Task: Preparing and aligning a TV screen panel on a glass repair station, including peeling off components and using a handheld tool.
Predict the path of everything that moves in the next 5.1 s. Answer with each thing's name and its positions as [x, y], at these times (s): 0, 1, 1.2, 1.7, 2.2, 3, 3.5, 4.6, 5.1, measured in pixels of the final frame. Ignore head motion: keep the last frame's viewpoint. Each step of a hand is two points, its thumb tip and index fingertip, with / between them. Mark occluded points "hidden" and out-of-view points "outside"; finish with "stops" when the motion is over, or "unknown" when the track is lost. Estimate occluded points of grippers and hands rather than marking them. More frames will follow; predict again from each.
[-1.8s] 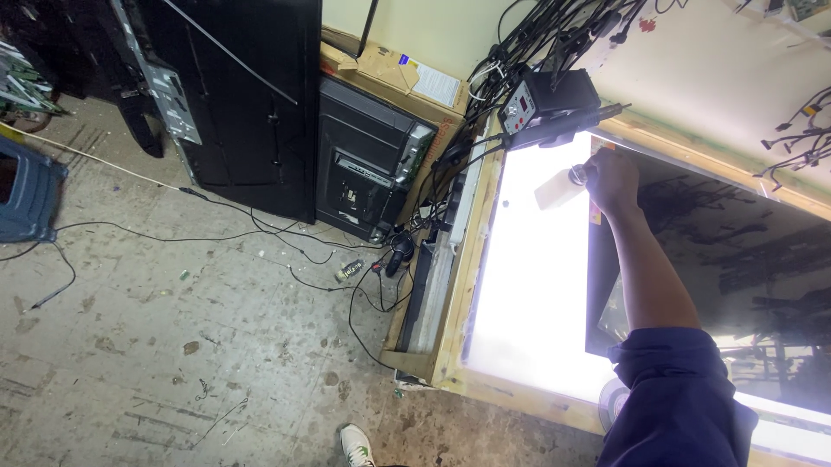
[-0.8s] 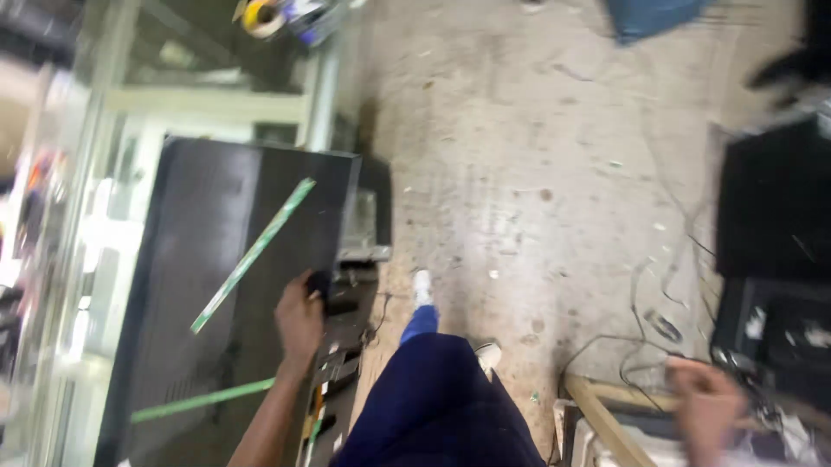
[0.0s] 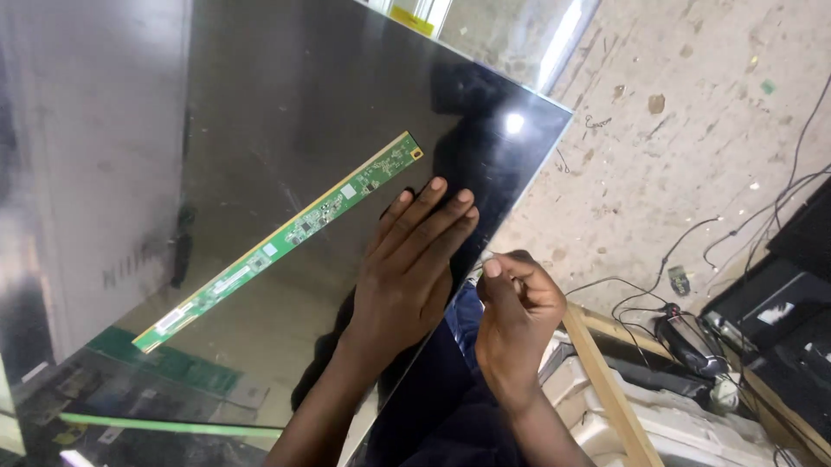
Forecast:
small metal blade tool: [487, 258] [491, 248] [501, 223] [509, 220] hidden hidden hidden [496, 270] [490, 267]
left hand: [443, 247]/[477, 215] [439, 247]/[475, 212] [439, 251]/[472, 214] [440, 249]/[477, 212] [468, 235]/[499, 205] [467, 234]/[487, 193] [479, 218]/[500, 181] [456, 268]/[482, 236] [458, 263]/[486, 231]
right hand: [492, 266]/[488, 268] [520, 241]/[500, 269] [506, 236]/[499, 256] [510, 232]/[510, 251] [514, 217]/[503, 249] [493, 215]/[496, 223] [749, 312]/[630, 247] [494, 278]/[495, 281] [488, 277]/[488, 283]

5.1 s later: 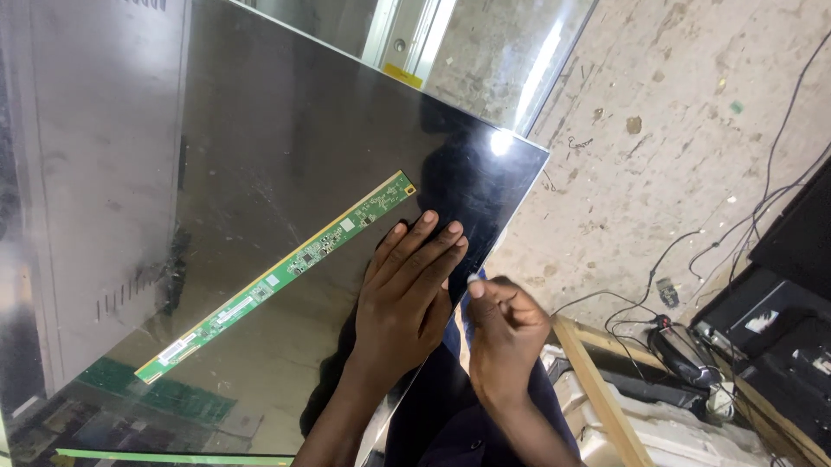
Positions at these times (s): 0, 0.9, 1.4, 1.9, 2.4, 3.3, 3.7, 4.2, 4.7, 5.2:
small metal blade tool: [473, 278] [475, 281] [493, 253] [495, 248] [489, 259] [483, 266] [485, 261] [503, 241] [484, 271] [477, 279]
right hand: [472, 288]/[471, 294] [476, 285]/[485, 300] [514, 271]/[508, 292] [490, 264]/[496, 278] [516, 257]/[518, 298] [482, 282]/[493, 299] [485, 269]/[487, 284] [501, 258]/[501, 267] [486, 279]/[484, 271] [487, 282]/[483, 302]

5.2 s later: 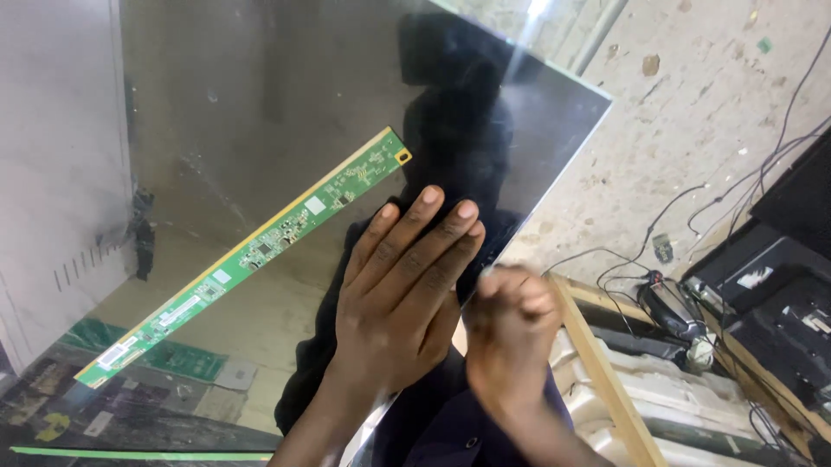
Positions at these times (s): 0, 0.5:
small metal blade tool: [487, 272] [504, 249]
right hand: [499, 277]/[494, 303] [506, 252]/[508, 276]

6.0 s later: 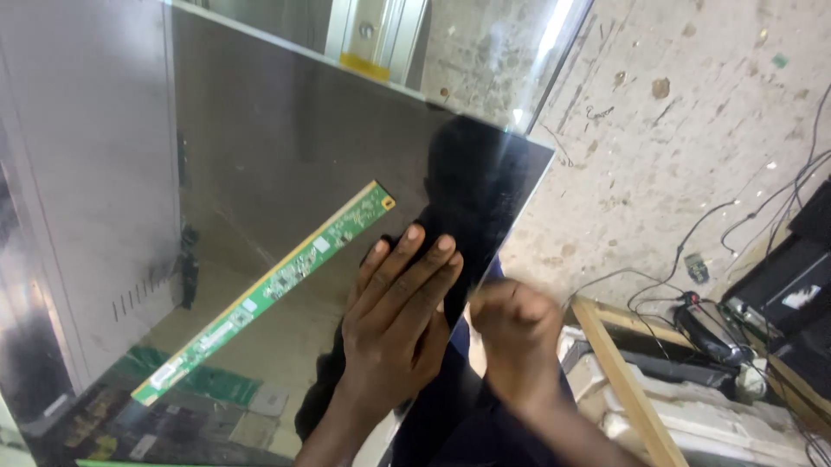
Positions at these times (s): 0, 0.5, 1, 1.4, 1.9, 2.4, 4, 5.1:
small metal blade tool: [475, 293] [465, 309] [477, 286] [503, 266] [488, 280] [481, 282] [502, 260] [471, 309]
right hand: [472, 300]/[481, 306] [506, 302]/[483, 320] [507, 299]/[510, 312] [503, 271]/[507, 270] [493, 292]/[494, 276] [478, 288]/[478, 301] [499, 273]/[497, 287] [470, 313]/[476, 328]

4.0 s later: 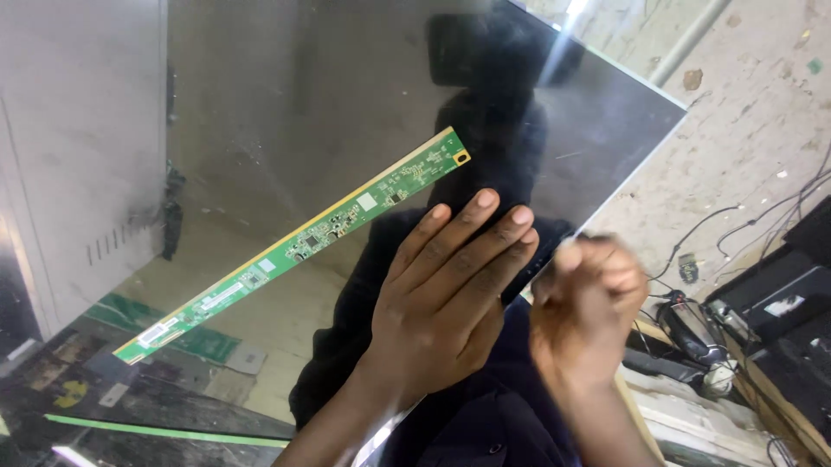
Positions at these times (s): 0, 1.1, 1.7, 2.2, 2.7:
small metal blade tool: [567, 243] [520, 294] [560, 247] hidden hidden
left hand: [484, 278]/[534, 237] [492, 278]/[531, 235] [477, 278]/[530, 240] [477, 319]/[518, 301] outside
right hand: [561, 256]/[559, 273] [522, 299]/[524, 316] [555, 264]/[558, 266] [505, 373]/[511, 380] [603, 356]/[615, 373]

